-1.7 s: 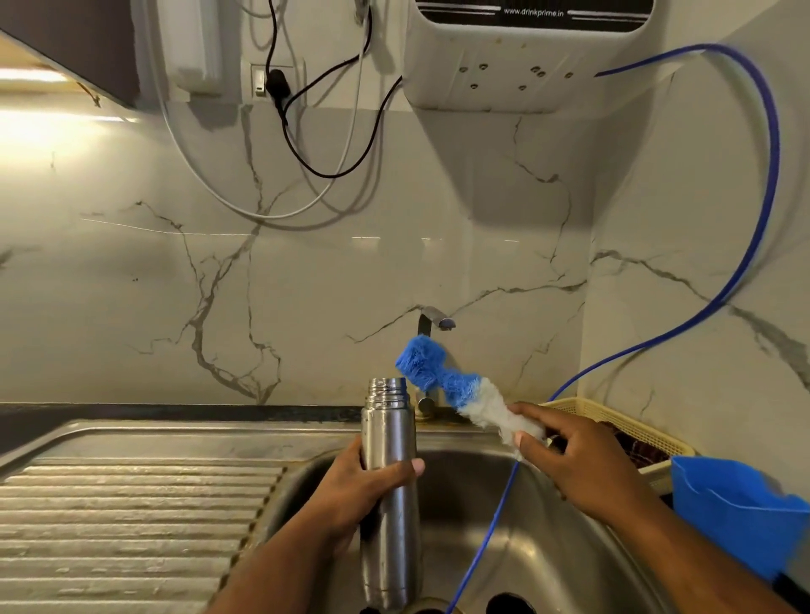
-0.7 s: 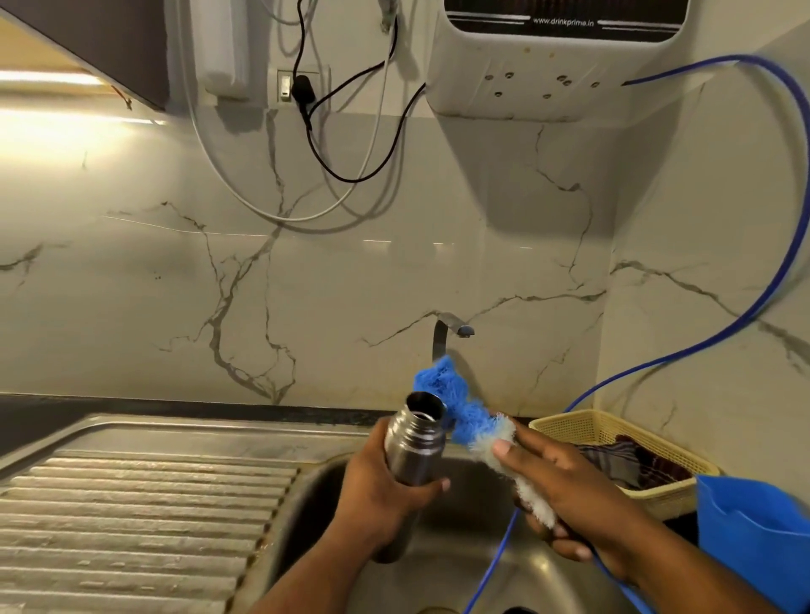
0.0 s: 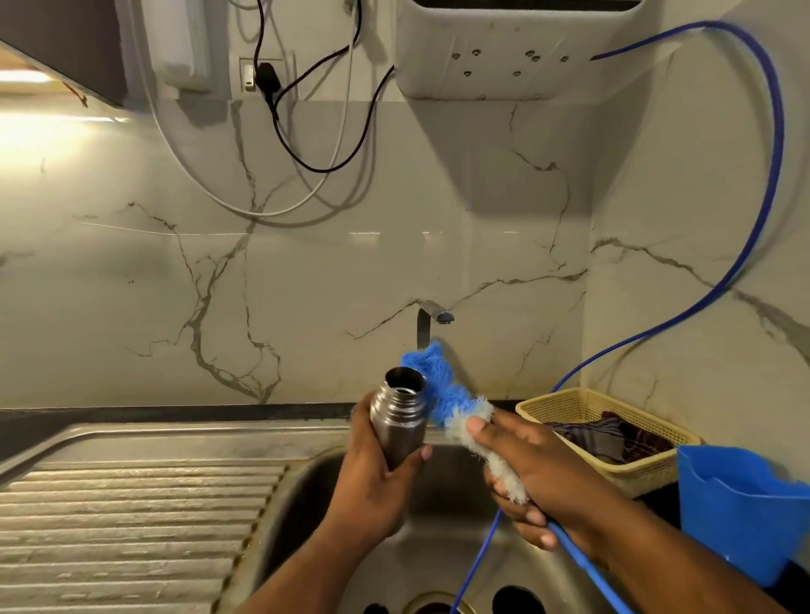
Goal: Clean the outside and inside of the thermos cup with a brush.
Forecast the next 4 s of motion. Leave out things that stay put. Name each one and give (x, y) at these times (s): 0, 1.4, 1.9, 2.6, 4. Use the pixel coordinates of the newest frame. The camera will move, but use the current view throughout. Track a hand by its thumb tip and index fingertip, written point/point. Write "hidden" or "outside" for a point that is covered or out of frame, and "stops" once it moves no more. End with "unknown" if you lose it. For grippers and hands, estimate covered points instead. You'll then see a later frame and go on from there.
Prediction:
stainless steel thermos bottle: (396, 446) (436, 486) (433, 481) (452, 511) (363, 425)
blue and white bottle brush: (506, 479) (493, 476) (492, 479) (501, 486) (428, 544)
left hand: (433, 452)/(391, 390) (458, 463)/(432, 399) (461, 471)/(427, 414) (475, 484)/(454, 414) (403, 433)/(369, 420)
right hand: (470, 417)/(454, 408) (468, 409)/(454, 420) (467, 405)/(457, 418) (479, 411)/(464, 427) (406, 461)/(406, 457)

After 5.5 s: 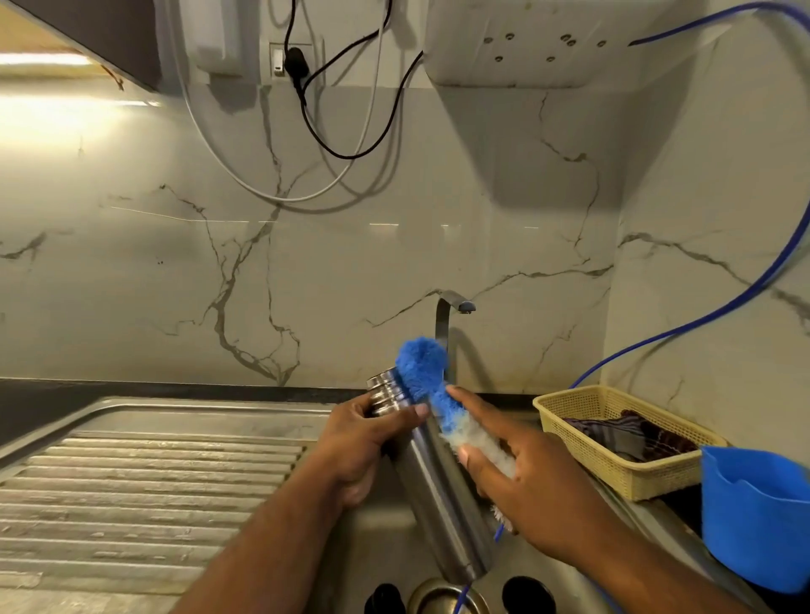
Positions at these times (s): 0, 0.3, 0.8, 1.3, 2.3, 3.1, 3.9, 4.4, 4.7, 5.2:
stainless steel thermos bottle: (432, 479) (417, 485) (424, 477) (392, 496) (426, 434) (400, 468) (417, 473) (413, 480) (482, 497) (522, 551)
blue and white bottle brush: (497, 475) (495, 479) (507, 477) (500, 451) (500, 452) (541, 469) (512, 486) (557, 443) (790, 333) outside
left hand: (425, 418)/(418, 402) (431, 399)/(407, 384) (425, 424)/(415, 399) (429, 427)/(414, 402) (455, 445)/(434, 409) (446, 457)/(415, 355) (453, 451)/(400, 363) (459, 443)/(417, 403) (532, 462)/(485, 404) (581, 521)/(531, 446)
right hand: (459, 439)/(449, 372) (458, 439)/(443, 377) (467, 430)/(452, 373) (466, 452)/(432, 403) (465, 438)/(429, 382) (499, 425)/(474, 384) (465, 424)/(462, 375) (520, 441)/(518, 387) (742, 367)/(707, 336) outside

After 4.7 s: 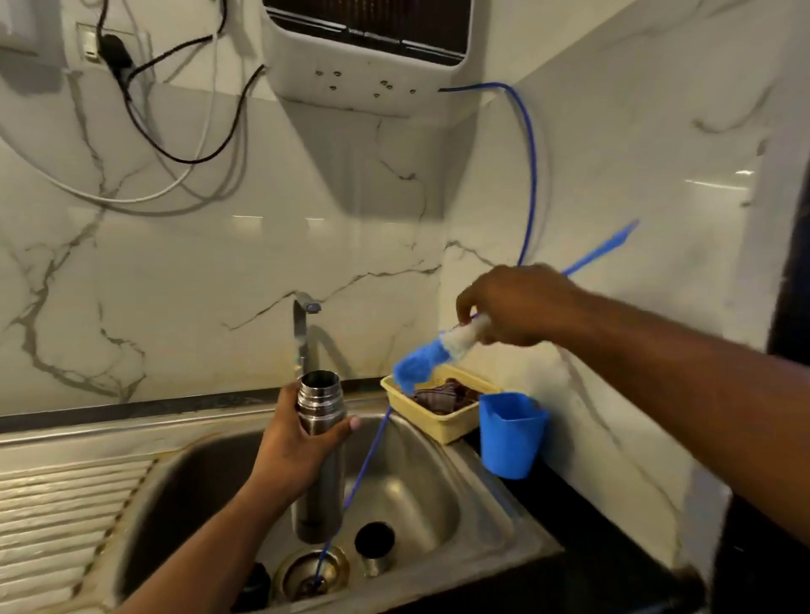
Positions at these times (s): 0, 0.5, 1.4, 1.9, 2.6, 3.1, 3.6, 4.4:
stainless steel thermos bottle: (320, 461) (352, 494) (339, 500) (270, 449) (200, 440) (208, 431) (220, 434) (258, 431)
blue and white bottle brush: (500, 317) (541, 326) (546, 303) (447, 309) (389, 388) (352, 394) (307, 411) (344, 387)
left hand: (357, 426)/(323, 388) (392, 461)/(361, 415) (387, 466)/(359, 422) (314, 418)/(285, 381) (270, 440)/(269, 381) (277, 447)/(284, 387) (292, 440)/(296, 387) (301, 468)/(294, 370)
right hand: (478, 340)/(462, 321) (538, 335)/(526, 328) (544, 314)/(529, 296) (415, 315)/(424, 306) (360, 401)/(358, 375) (337, 414)/(346, 378) (318, 404)/(328, 409) (312, 432)/(295, 384)

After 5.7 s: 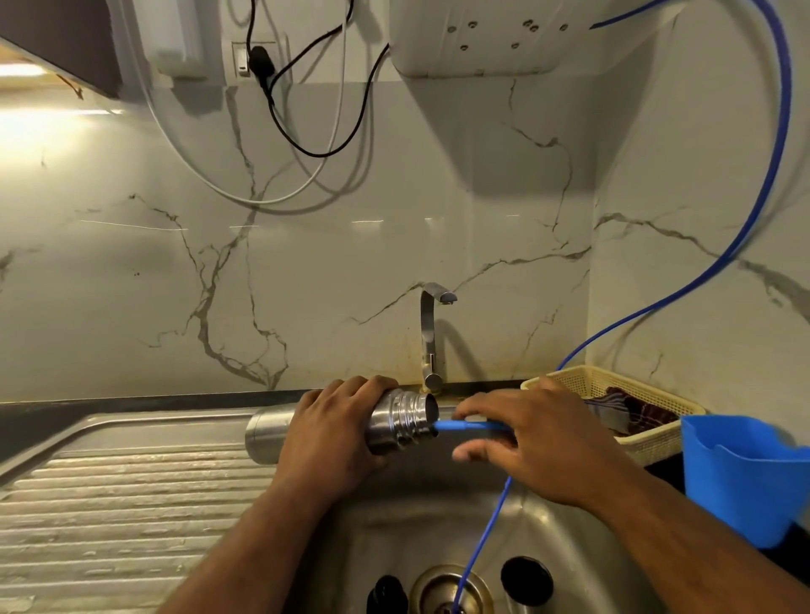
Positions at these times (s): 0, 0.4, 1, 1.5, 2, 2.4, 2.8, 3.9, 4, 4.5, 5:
stainless steel thermos bottle: (339, 427) (347, 422) (307, 410) (321, 415) (326, 416) (319, 411) (298, 406) (324, 414) (325, 416) (325, 417) (346, 419)
blue and white bottle brush: (449, 425) (453, 413) (480, 396) (477, 405) (442, 412) (461, 403) (470, 398) (443, 422) (441, 418) (440, 428) (454, 447)
left hand: (395, 447)/(398, 378) (400, 447)/(402, 377) (365, 434)/(365, 369) (380, 446)/(383, 384) (376, 445)/(383, 381) (383, 438)/(384, 376) (350, 432)/(355, 370) (382, 438)/(393, 378) (383, 442)/(391, 381) (386, 436)/(396, 376) (403, 453)/(415, 388)
right hand: (453, 438)/(448, 412) (481, 408)/(477, 410) (519, 372)/(527, 400) (503, 384)/(536, 412) (462, 410)/(473, 411) (495, 412)/(488, 409) (480, 405)/(504, 397) (446, 440)/(455, 420) (446, 431)/(454, 425) (438, 441)/(447, 421) (451, 428)/(456, 435)

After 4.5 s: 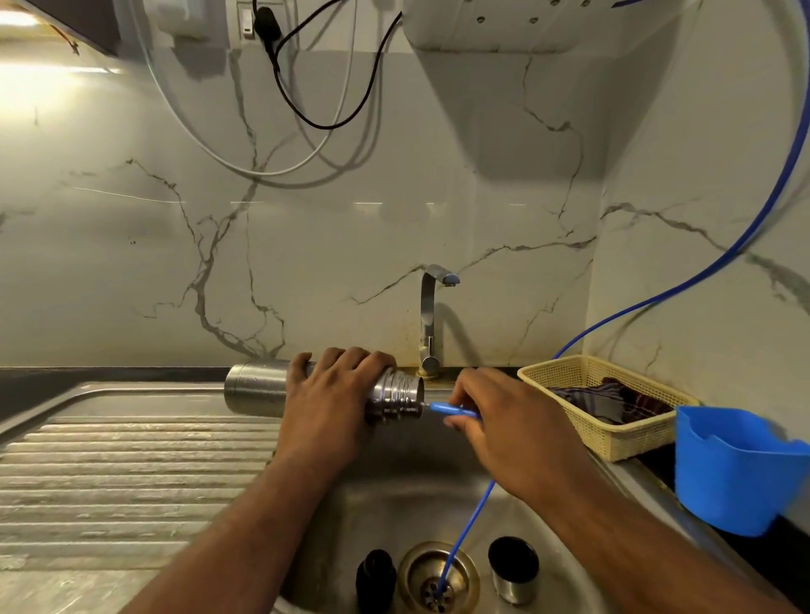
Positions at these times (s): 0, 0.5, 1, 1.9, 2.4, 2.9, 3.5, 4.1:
stainless steel thermos bottle: (323, 392) (344, 396) (329, 390) (315, 389) (334, 390) (357, 394) (348, 399) (313, 393)
blue and white bottle brush: (438, 408) (451, 427) (455, 403) (464, 408) (469, 403) (453, 415) (452, 411) (472, 373)
left hand: (383, 414)/(395, 355) (399, 431)/(415, 368) (388, 425)/(402, 362) (369, 421)/(379, 361) (389, 424)/(399, 358) (403, 433)/(420, 372) (408, 428)/(410, 368) (376, 415)/(375, 352)
right hand: (436, 420)/(446, 401) (449, 408)/(454, 415) (469, 393)/(464, 402) (462, 423)/(479, 406) (482, 371)/(484, 385) (459, 407)/(457, 405) (447, 403)/(458, 410) (507, 384)/(488, 369)

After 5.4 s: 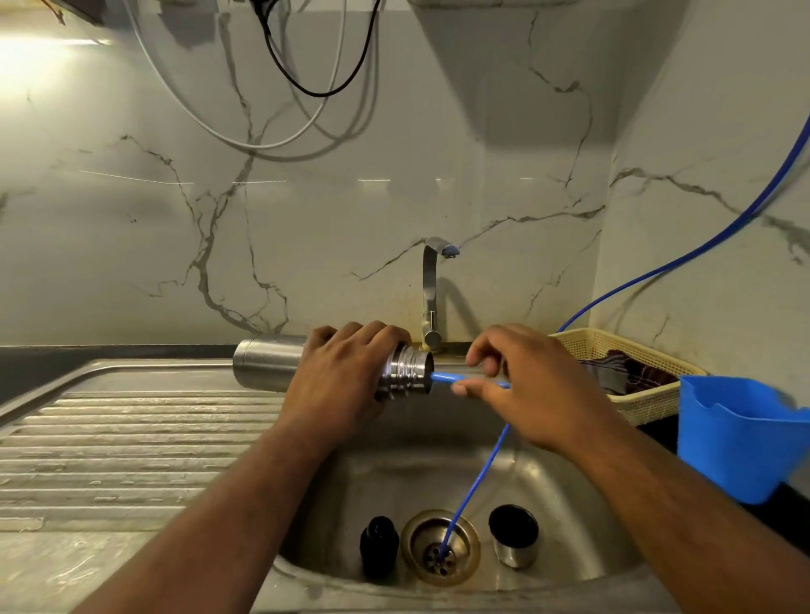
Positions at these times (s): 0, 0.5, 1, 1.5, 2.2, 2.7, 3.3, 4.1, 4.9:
stainless steel thermos bottle: (332, 367) (317, 369) (324, 374) (329, 376) (336, 381) (338, 373) (327, 380) (353, 381) (354, 387)
blue and white bottle brush: (443, 377) (433, 357) (428, 371) (430, 371) (441, 399) (439, 408) (428, 392) (453, 378) (450, 364)
left hand: (393, 394)/(406, 337) (379, 389)/(384, 331) (380, 396)/(389, 341) (389, 397)/(393, 340) (395, 405)/(405, 350) (394, 404)/(410, 353) (390, 398)/(398, 342) (412, 404)/(427, 352) (409, 405)/(419, 354)
right hand: (452, 381)/(468, 368) (472, 366)/(472, 358) (461, 372)/(458, 369) (454, 379)/(458, 372) (463, 380)/(458, 409) (461, 390)/(451, 417) (440, 392)/(445, 396) (462, 371)/(474, 376) (482, 349)/(472, 347)

